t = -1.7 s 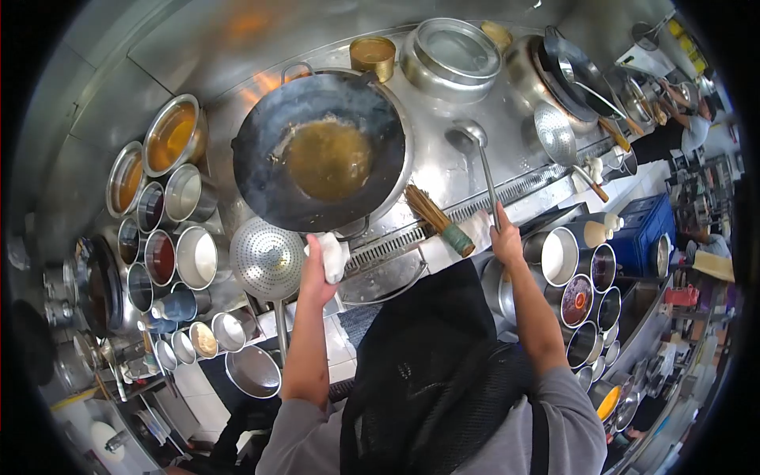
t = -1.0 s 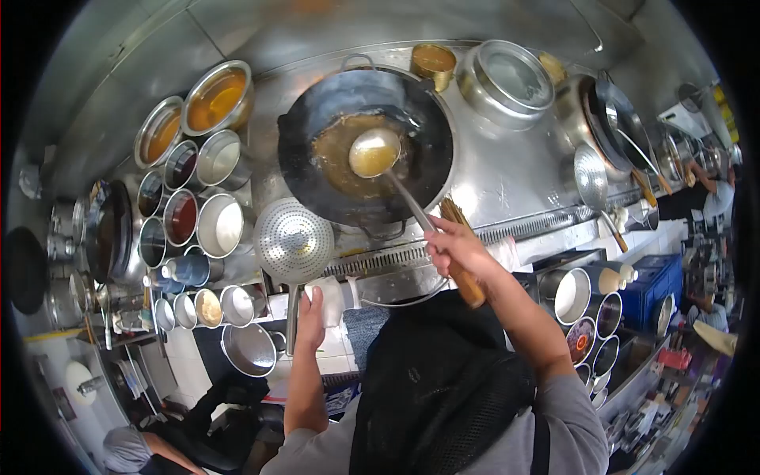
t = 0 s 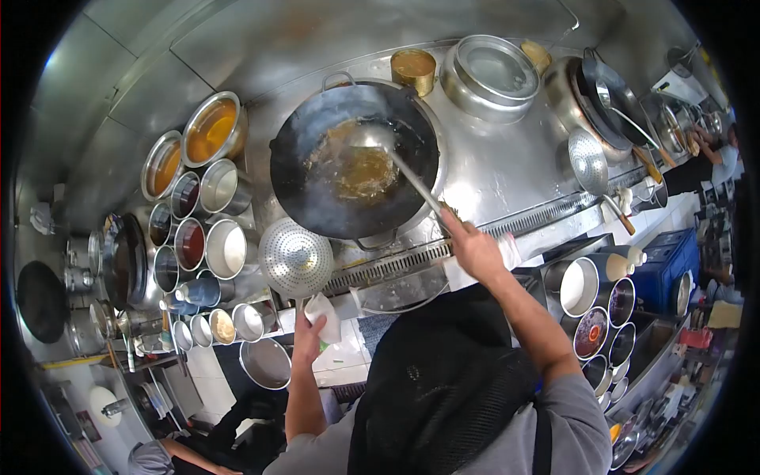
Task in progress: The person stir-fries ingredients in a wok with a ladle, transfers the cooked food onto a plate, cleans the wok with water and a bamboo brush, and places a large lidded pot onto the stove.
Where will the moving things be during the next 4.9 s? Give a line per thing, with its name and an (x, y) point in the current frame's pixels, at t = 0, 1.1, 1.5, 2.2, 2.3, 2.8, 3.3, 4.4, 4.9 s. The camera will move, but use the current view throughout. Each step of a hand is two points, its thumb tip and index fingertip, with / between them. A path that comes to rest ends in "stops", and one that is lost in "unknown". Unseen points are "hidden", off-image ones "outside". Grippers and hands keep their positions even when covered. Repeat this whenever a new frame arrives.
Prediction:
steel ladle with wooden handle: (418, 186) (539, 113) (458, 161) (254, 275) (246, 298) (311, 316) (277, 323) (293, 239) (387, 220)
bamboo wok brush: (455, 221) (455, 221) (455, 221) (477, 223) (479, 176) (358, 181) (352, 152) (385, 40) (527, 14)
left hand: (326, 316)/(319, 302) (382, 148)/(372, 140) (387, 175)/(387, 148) (267, 287)/(259, 279) (257, 309)/(252, 302) (304, 292)/(301, 292) (317, 288)/(312, 283) (360, 291)/(349, 274) (390, 293)/(378, 262)
right hand: (455, 239)/(447, 209) (562, 138)/(547, 130) (468, 209)/(462, 175) (478, 245)/(486, 220) (479, 212)/(487, 187) (373, 176)/(353, 167) (378, 152)/(358, 138) (414, 65)/(407, 33) (545, 84)/(537, 48)

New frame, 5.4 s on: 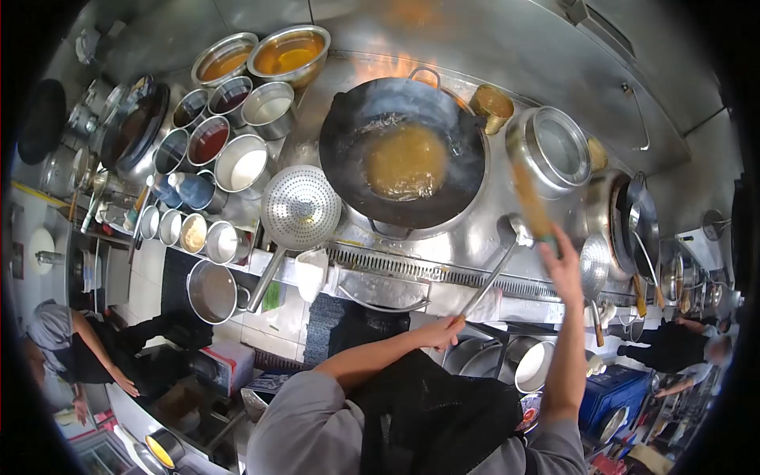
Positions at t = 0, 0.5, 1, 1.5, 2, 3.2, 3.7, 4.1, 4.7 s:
bamboo wok brush: (536, 210) (397, 156) (361, 156) (350, 150) (391, 180) (433, 134) (393, 118) (445, 186) (380, 124)
folded white cloth: (311, 274) (313, 270) (350, 247) (386, 235) stops
left hand: (462, 329)/(455, 325) (313, 273)/(299, 261) (328, 230)/(347, 228) (390, 227)/(384, 225) (383, 223)/(385, 222) stops
right hand: (542, 245)/(552, 224) (426, 178)/(429, 156) (375, 179)/(389, 166) (356, 154)/(360, 156) (414, 197)/(417, 179) (444, 161)/(444, 144) (397, 148)/(407, 138) (451, 204)/(453, 190) (386, 148)/(399, 139)

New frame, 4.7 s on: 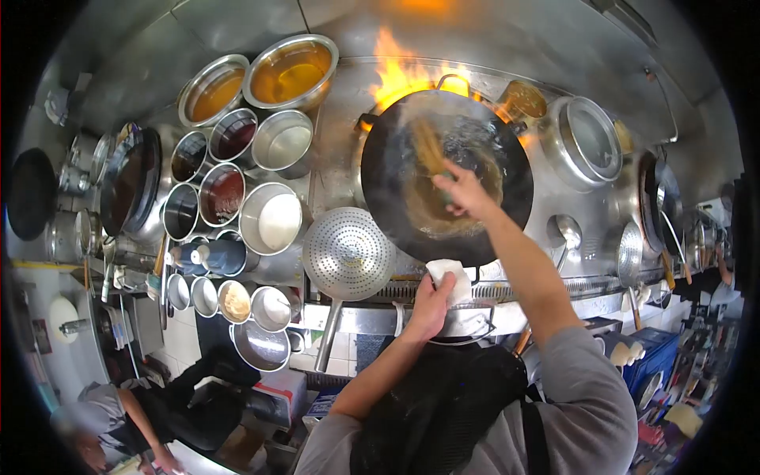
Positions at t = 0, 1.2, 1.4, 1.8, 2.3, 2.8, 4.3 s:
black wok: (446, 178) (495, 208) (523, 209) (577, 204) (563, 195) (489, 197) (592, 261)
steel ladle with wooden handle: (557, 267) (557, 267) (557, 267) (557, 267) (557, 267) (557, 267) (585, 288)
bamboo wok brush: (432, 158) (543, 262) (514, 229) (569, 238) (509, 274) (549, 270) (510, 294)
folded white cloth: (450, 280) (471, 300) (490, 304) (509, 304) (493, 298) (451, 288) (551, 315)
left hand: (449, 274)/(452, 268) (480, 291)/(467, 277) (499, 294)/(479, 282) (518, 303)/(504, 286) (503, 292)/(486, 269) (457, 276)/(448, 265) (560, 308)/(553, 299)
right hand: (439, 183)/(447, 165) (550, 303)/(547, 277) (539, 254)/(523, 236) (595, 257)/(576, 239) (527, 311)/(535, 274) (539, 292)/(556, 279) (572, 327)/(586, 311)

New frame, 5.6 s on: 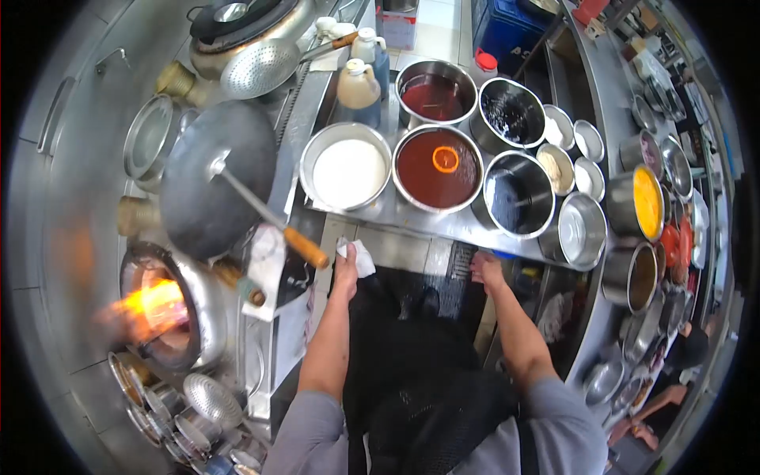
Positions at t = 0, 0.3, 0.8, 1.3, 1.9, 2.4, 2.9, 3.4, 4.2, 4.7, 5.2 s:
folded white cloth: (357, 256) (358, 254) (359, 251) (359, 249) (349, 260) (350, 294) (327, 417) outside (126, 418) (125, 398) (129, 403)
crumpled white rag: (555, 316) (555, 316) (559, 314) hidden hidden (476, 238) (443, 297) (298, 461) (71, 277) (83, 259) (87, 256)
large lidded metal pot: hidden hidden hidden hidden (396, 261) (404, 250) (374, 342) (282, 447) (121, 336) (130, 322) (130, 324)
left hand: (348, 243)/(347, 240) (357, 195)/(356, 196) (360, 187)/(361, 187) (363, 228)/(364, 222) (356, 256)/(345, 244) (354, 289)/(340, 281) (327, 412)/(314, 405) outside (116, 411)/(116, 408) (115, 390)/(116, 390) (117, 394)/(119, 395)
right hand: (473, 258)/(472, 254) (486, 218)/(490, 215) (552, 303)/(561, 311) (498, 236)/(495, 228) (477, 197)/(475, 192) (474, 218)/(470, 212) (439, 293)/(430, 276) (278, 449)/(259, 425) (74, 276)/(71, 267) (84, 258)/(83, 250) (89, 255)/(84, 243)

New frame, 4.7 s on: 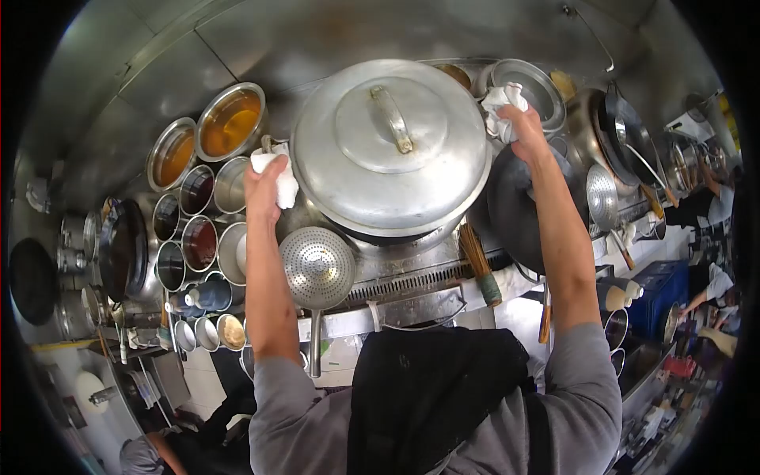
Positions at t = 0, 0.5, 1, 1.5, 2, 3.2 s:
folded white cloth: (278, 176) (278, 187) (269, 183) (359, 342) (404, 370) (479, 398)
crumpled white rag: (503, 110) (505, 116) (519, 118) (518, 348) (501, 375) (510, 441)
left hand: (283, 155)/(276, 151) (284, 165)/(271, 160) (253, 166)/(258, 167) (340, 331)/(359, 320) (401, 357)/(412, 350) (493, 388)/(486, 392)
right hand: (500, 109)/(497, 96) (503, 116)/(503, 97) (526, 119)/(527, 103) (531, 331)/(520, 319) (506, 377)/(502, 372) (522, 446)/(522, 442)

